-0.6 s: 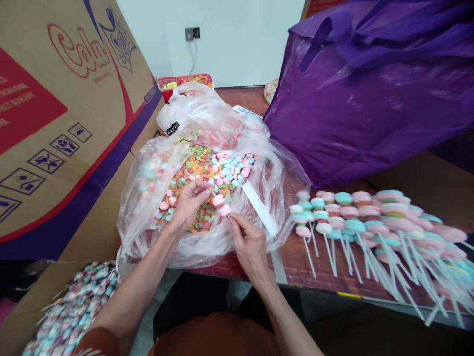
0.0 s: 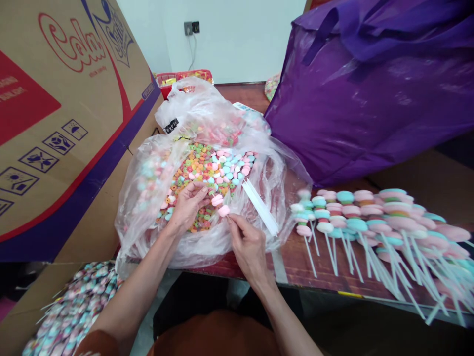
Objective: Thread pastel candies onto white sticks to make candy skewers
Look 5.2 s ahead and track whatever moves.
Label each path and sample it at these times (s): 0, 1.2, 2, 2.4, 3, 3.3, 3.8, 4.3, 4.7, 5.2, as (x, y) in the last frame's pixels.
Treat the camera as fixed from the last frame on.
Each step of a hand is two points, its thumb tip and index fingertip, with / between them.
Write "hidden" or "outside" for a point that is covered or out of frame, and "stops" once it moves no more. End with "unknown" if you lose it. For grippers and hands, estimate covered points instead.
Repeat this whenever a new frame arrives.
white stick with pink candies: (221, 206) (224, 205) (240, 203) (238, 204) (238, 204) (242, 203) (234, 205) stops
pink pastel candy: hidden hidden hidden hidden hidden hidden (226, 183) (219, 185) (221, 189) (227, 195)
left hand: (211, 188)/(207, 188) (226, 190)/(221, 199) (225, 172)/(232, 172) (229, 178)/(233, 181) (228, 183)/(230, 188) (229, 179)/(233, 183) (230, 188)/(230, 179) (221, 190)/(221, 180) (220, 192)/(224, 186) (223, 198)/(233, 192)
right hand: (232, 221)/(223, 217) (231, 214)/(224, 222) (245, 215)/(239, 220) (245, 215)/(238, 220) (245, 215)/(238, 220) (247, 215)/(240, 220) (241, 217)/(235, 220) (238, 218)/(232, 222) (238, 218)/(235, 229) (237, 217)/(233, 228)

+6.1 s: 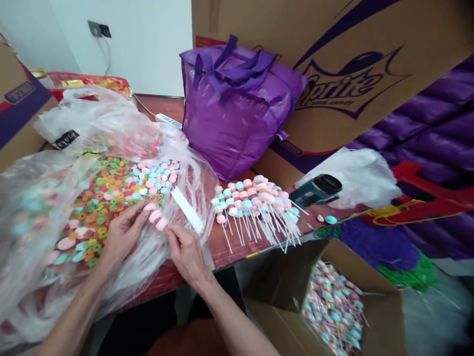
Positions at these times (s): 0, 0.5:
white stick with pink candies: (158, 220) (225, 211)
pink pastel candy: (150, 208) (222, 202)
left hand: (150, 212)/(149, 201) (150, 215)/(154, 209)
right hand: (172, 231)/(161, 235) (229, 217)/(225, 216)

